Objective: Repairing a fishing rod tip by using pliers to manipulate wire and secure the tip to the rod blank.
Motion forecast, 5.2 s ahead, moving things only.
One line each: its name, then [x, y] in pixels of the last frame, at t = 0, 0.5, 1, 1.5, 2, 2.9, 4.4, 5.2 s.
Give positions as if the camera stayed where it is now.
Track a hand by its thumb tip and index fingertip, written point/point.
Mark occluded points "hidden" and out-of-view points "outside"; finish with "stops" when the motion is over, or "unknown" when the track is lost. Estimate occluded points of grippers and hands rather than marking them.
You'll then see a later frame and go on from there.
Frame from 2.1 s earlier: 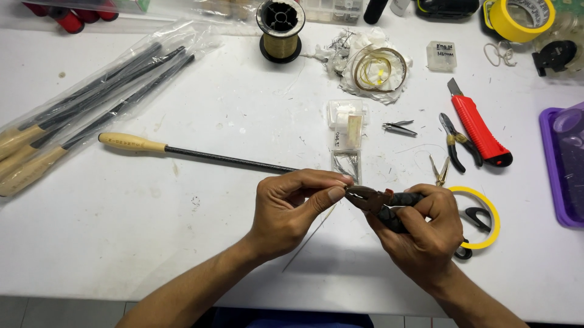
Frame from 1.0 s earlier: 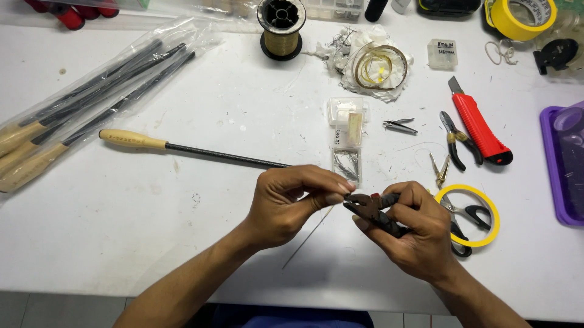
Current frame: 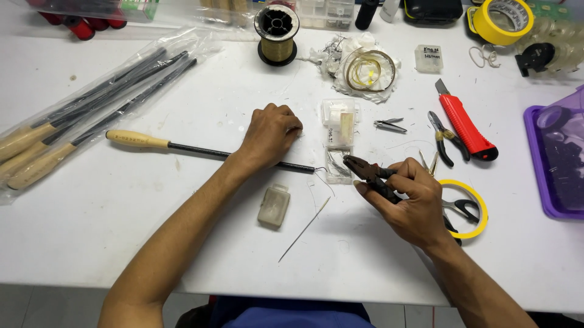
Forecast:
rusty black-handled combination pliers: [375, 177] [375, 175] [376, 175] [363, 192] [349, 191] stops
long thin metal needle tool: [304, 230] [304, 230] [304, 230] hidden hidden [337, 223] [342, 214] [342, 213]
left hand: [293, 130]/[299, 128] [297, 129]/[306, 122] [295, 127]/[305, 123] [330, 211]/[317, 210] [319, 214]/[320, 212] [334, 220]/[326, 227] [335, 216]/[337, 216] [336, 216]/[338, 215]
right hand: [364, 186]/[387, 200] [364, 184]/[386, 198] [366, 183]/[386, 198] [363, 203]/[385, 204] [355, 206]/[363, 197] [335, 165]/[341, 162] [340, 162]/[340, 156] [342, 156]/[339, 157]

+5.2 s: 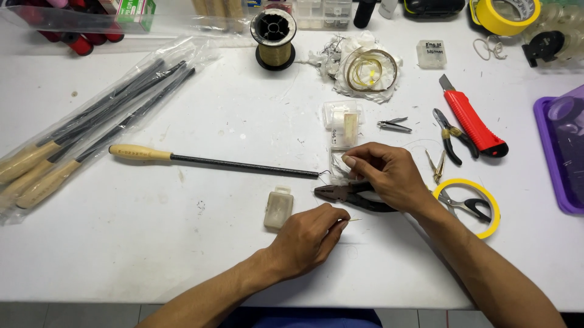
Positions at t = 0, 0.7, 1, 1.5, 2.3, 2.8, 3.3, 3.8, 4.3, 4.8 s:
long thin metal needle tool: [349, 220] [349, 220] [349, 214] [362, 170] [347, 175] [348, 178] stops
tiny metal wire hook: [339, 165] [344, 155] [351, 150] [366, 162] [361, 165] [361, 167] [359, 174] [359, 179] [358, 177] [357, 174]
left hand: [343, 223]/[346, 221] [343, 222]/[345, 220] [345, 218]/[352, 212] [359, 175]/[371, 167] [345, 183]/[348, 169] [347, 184]/[349, 177] [348, 187]/[350, 179] [349, 192]/[351, 179] [349, 190]/[356, 176] [345, 187]/[356, 177]
right hand: [347, 160]/[344, 161] [349, 160]/[346, 152] [356, 153]/[352, 149] [364, 164]/[359, 156] [373, 174]/[370, 165] [374, 175]/[368, 166] [370, 182]/[375, 175] [365, 186]/[373, 180] [365, 186]/[374, 184] [380, 186]/[385, 179]

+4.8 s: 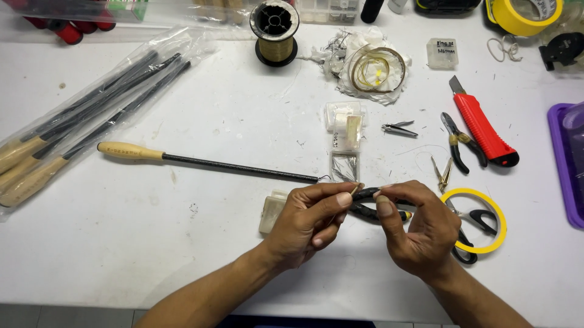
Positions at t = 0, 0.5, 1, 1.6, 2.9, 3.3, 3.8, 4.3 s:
rusty black-handled combination pliers: [358, 202] [358, 202] [358, 202] [358, 202] [356, 202] [356, 202] [365, 200] [385, 190]
tiny metal wire hook: [359, 185] [357, 183] hidden hidden [341, 167] [346, 172] hidden hidden
left hand: [345, 199]/[358, 188] [342, 197]/[355, 186] [355, 216]/[367, 201] [346, 211]/[361, 197] [330, 180]/[338, 167] [332, 185]/[342, 171] stops
right hand: [383, 200]/[389, 192] [385, 196]/[389, 190] [373, 216]/[367, 189] [372, 205]/[362, 202] [365, 222]/[366, 192] [359, 217]/[359, 188] [364, 211]/[364, 191] [370, 200]/[398, 208]

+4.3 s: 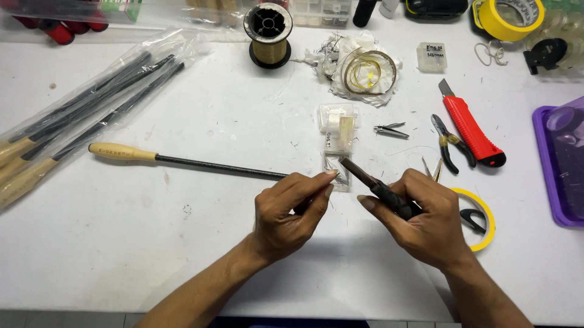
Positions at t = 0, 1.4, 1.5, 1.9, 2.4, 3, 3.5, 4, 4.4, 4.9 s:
rusty black-handled combination pliers: [379, 189] [366, 192] [367, 193] [367, 197] [369, 197] [371, 197] [360, 204] [360, 211] [360, 203] [365, 202]
tiny metal wire hook: hidden [336, 181] [336, 182] [337, 189] [337, 190] [336, 188] [329, 197] stops
left hand: [326, 186]/[335, 173] [320, 192]/[324, 180] [321, 195]/[325, 181] [322, 195]/[328, 186] [322, 197]/[328, 186] [314, 186]/[329, 181] [314, 187]/[321, 187] [316, 190]/[325, 191] [315, 189]/[318, 188] [317, 191]/[318, 189]
right hand: [363, 199]/[391, 206] [363, 216]/[390, 222] [363, 217]/[391, 223] [363, 222]/[396, 227] [363, 221]/[399, 228] [381, 192]/[410, 219] [356, 224]/[371, 228] [350, 231]/[367, 235] [359, 210]/[393, 227] [371, 200]/[397, 228]

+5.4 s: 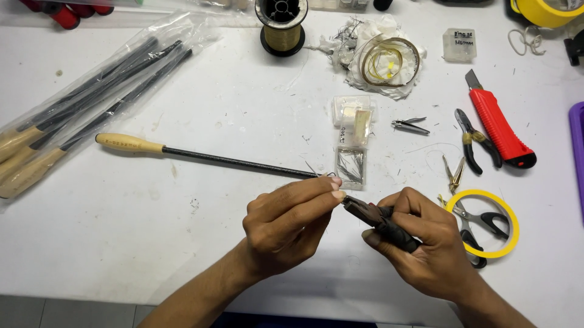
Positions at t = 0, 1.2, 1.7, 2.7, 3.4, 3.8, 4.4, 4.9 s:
rusty black-handled combination pliers: [379, 220] [383, 214] [378, 220] [399, 223] [394, 212] [365, 210] [350, 231] [345, 245]
long thin metal needle tool: [313, 170] hidden [313, 173] hidden [305, 225] stops
small translucent plastic case: hidden hidden hidden hidden [284, 216] [292, 216] [293, 219] [288, 232]
tiny metal wire hook: [344, 201] [339, 199] [342, 199] hidden hidden hidden [309, 220] [301, 239]
left hand: [329, 194]/[339, 195] [329, 190]/[334, 196] [328, 192]/[336, 195] [343, 191]/[352, 188] [311, 198]/[276, 184] [300, 226]/[290, 200] [314, 184]/[312, 197] [306, 201]/[306, 212]
right hand: [366, 233]/[390, 242] [387, 205]/[415, 239] [366, 234]/[392, 244] [421, 235]/[385, 228] [406, 221]/[387, 220] [367, 214]/[357, 214] [348, 236]/[347, 239] [341, 251]/[341, 253]

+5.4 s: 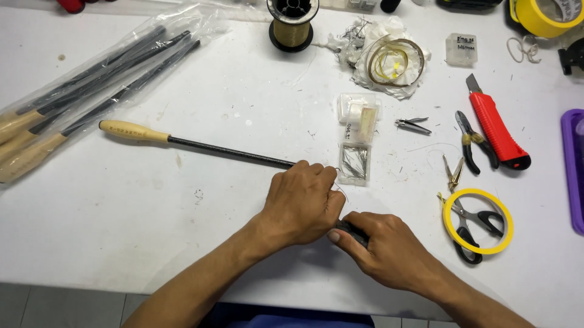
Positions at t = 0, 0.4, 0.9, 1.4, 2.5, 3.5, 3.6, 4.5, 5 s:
rusty black-handled combination pliers: [349, 230] [361, 204] [373, 188] [379, 194] [378, 201] [388, 198] [388, 198] [381, 211] [387, 202]
tiny metal wire hook: hidden hidden hidden [344, 167] [353, 185] [352, 185] [353, 185] [351, 200] [349, 190]
left hand: [333, 192]/[319, 197] [318, 190]/[305, 194] [322, 200]/[308, 180] [350, 179]/[339, 157] [345, 189]/[348, 179] [346, 188]/[346, 182] [345, 186]/[347, 182] [347, 203]/[346, 196] [347, 195]/[346, 185]
right hand: [333, 234]/[347, 241] [356, 212]/[364, 218] [372, 196]/[381, 189] [367, 207]/[402, 217] [362, 213]/[382, 220] [381, 190]/[405, 222] [383, 188]/[406, 220] [362, 226]/[386, 229] [379, 195]/[403, 221]

